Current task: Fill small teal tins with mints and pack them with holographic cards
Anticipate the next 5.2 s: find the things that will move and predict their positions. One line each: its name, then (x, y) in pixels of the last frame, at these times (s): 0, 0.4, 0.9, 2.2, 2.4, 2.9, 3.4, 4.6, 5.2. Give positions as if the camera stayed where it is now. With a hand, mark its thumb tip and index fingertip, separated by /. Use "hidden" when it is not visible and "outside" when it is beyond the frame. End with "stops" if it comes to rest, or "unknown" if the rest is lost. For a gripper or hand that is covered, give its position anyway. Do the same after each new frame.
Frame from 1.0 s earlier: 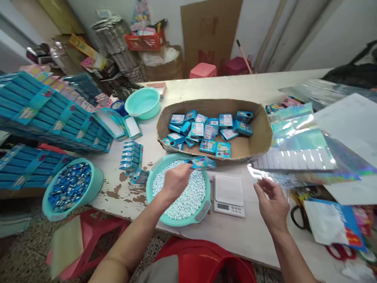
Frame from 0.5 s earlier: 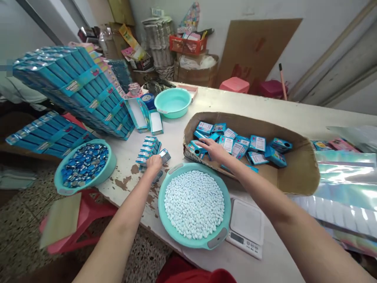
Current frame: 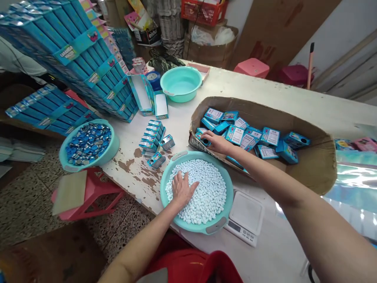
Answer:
small teal tin: (203, 137) (202, 136) (304, 204) (218, 205) (216, 206) (221, 199) (221, 196) (226, 198) (213, 201)
left hand: (196, 184)/(187, 174) (201, 185)/(200, 184) (201, 179)/(200, 179) (211, 171)/(210, 178) (207, 169)/(206, 174) (214, 166)/(212, 173) (218, 167)/(216, 173) (210, 182)/(209, 175) (205, 172)/(201, 174)
right hand: (208, 147)/(199, 140) (207, 145)/(204, 145) (294, 222)/(302, 230) (212, 207)/(219, 200) (209, 205)/(214, 199) (213, 200)/(218, 194) (213, 197)/(218, 190) (225, 204)/(231, 196) (211, 204)/(214, 198)

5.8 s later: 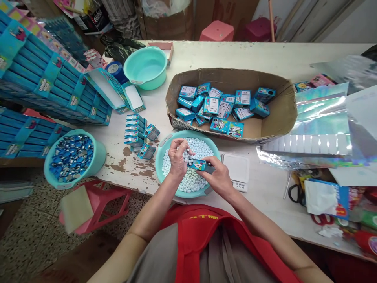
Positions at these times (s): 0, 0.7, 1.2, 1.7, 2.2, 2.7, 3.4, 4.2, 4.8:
small teal tin: (200, 166) (203, 164) (202, 161) (221, 163) (246, 165) stops
small teal tin: hidden hidden hidden hidden hidden (223, 141) (216, 171) (196, 168) (197, 166)
left hand: (188, 139)/(185, 142) (186, 136)/(186, 143) (188, 135)/(189, 144) (194, 147)/(191, 149) (217, 116)/(217, 95) (221, 142)/(214, 141) (197, 151)/(194, 154) (184, 143)/(185, 149) (188, 142)/(188, 148)
right hand: (198, 167)/(201, 161) (201, 167)/(204, 160) (200, 164)/(203, 157) (225, 170)/(229, 160) (248, 168)/(254, 162) (217, 166)/(227, 150) (210, 174)/(216, 166) (192, 171)/(193, 164) (192, 170)/(194, 162)

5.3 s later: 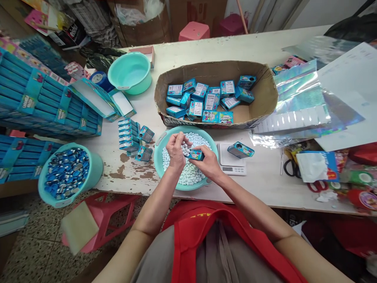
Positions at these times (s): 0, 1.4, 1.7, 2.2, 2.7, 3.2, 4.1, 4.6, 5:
small teal tin: (240, 150) (240, 150) (240, 150) (240, 150) (240, 150) (240, 150) (240, 150) (244, 147) (214, 156)
small teal tin: (196, 155) (211, 159) (203, 160) (198, 160) (197, 159) (198, 156) (233, 186) stops
left hand: (182, 132)/(182, 138) (198, 154)/(197, 153) (185, 143)/(184, 148) (181, 135)/(182, 141) (185, 133)/(187, 143) (178, 128)/(180, 140) (182, 138)/(183, 144) (190, 137)/(190, 145) (204, 126)/(203, 139)
right hand: (190, 160)/(191, 151) (208, 162)/(212, 152) (201, 163)/(203, 155) (194, 162)/(196, 155) (194, 162)/(195, 155) (196, 161)/(198, 152) (233, 190)/(237, 182) (243, 147)/(248, 142) (212, 158)/(213, 149)

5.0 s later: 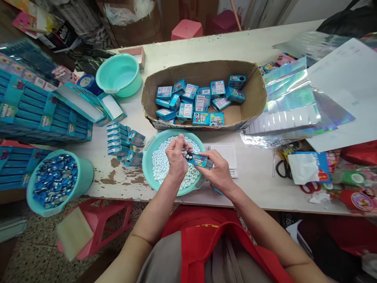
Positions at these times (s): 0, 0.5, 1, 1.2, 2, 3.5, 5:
small teal tin: (199, 161) (197, 157) (228, 151) (227, 153) stops
small teal tin: (186, 111) (186, 111) (186, 111) (188, 110) (246, 139) (185, 164) (198, 166)
left hand: (183, 133)/(185, 146) (180, 130)/(185, 142) (186, 121)/(185, 114) (189, 122)/(194, 104) (192, 134)/(190, 131) (166, 143)/(168, 151) (171, 145)/(172, 148)
right hand: (196, 164)/(197, 155) (195, 160)/(195, 152) (228, 155)/(232, 149) (226, 156)/(233, 147) (231, 145)/(238, 137) (182, 169)/(182, 162) (191, 170)/(196, 160)

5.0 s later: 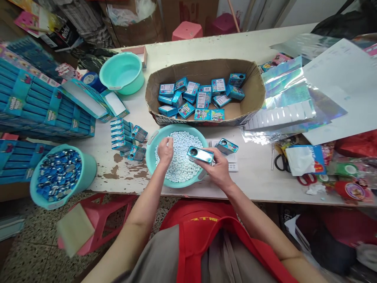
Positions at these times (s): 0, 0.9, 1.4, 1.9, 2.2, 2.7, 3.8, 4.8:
small teal tin: (227, 147) (227, 147) (227, 147) (227, 147) (227, 147) (227, 147) (226, 141) (212, 144)
small teal tin: (201, 156) (189, 158) (190, 157) (189, 158) (189, 155) (193, 160) (262, 169) (262, 169)
left hand: (174, 138)/(175, 141) (167, 136)/(171, 142) (174, 133)/(178, 142) (170, 131)/(176, 143) (166, 130)/(172, 142) (169, 128)/(171, 138) (191, 136)/(196, 139) (195, 136)/(200, 138)
right hand: (195, 160)/(199, 151) (185, 162)/(186, 153) (188, 160)/(188, 153) (187, 160)/(185, 153) (187, 159)/(186, 151) (191, 166)/(193, 155) (221, 144)/(226, 138) (215, 146)/(213, 141)

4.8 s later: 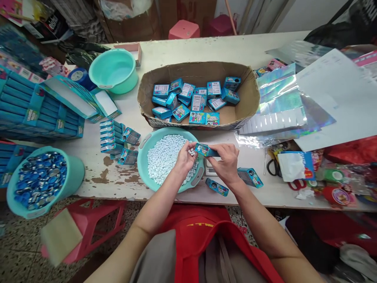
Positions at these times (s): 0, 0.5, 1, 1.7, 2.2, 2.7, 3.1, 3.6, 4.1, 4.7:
small teal tin: (206, 151) (225, 153) (225, 153) (226, 154) (163, 147) (134, 160) (115, 169) stops
small teal tin: (217, 187) (217, 187) (217, 187) (217, 187) (227, 166) (221, 156) (221, 156) (223, 155) (184, 163) (187, 158)
left hand: (189, 141)/(194, 143) (185, 142)/(185, 141) (182, 147)/(183, 147) (216, 153)/(215, 153) (167, 149)/(166, 149) unknown
right hand: (209, 153)/(207, 148) (224, 156)/(230, 152) (255, 166)/(259, 163) (230, 195)/(237, 188) (226, 170)/(232, 164) (232, 163)/(239, 155) (237, 167)/(237, 163) (220, 156)/(227, 151) (181, 166)/(183, 158) (185, 161)/(188, 154)

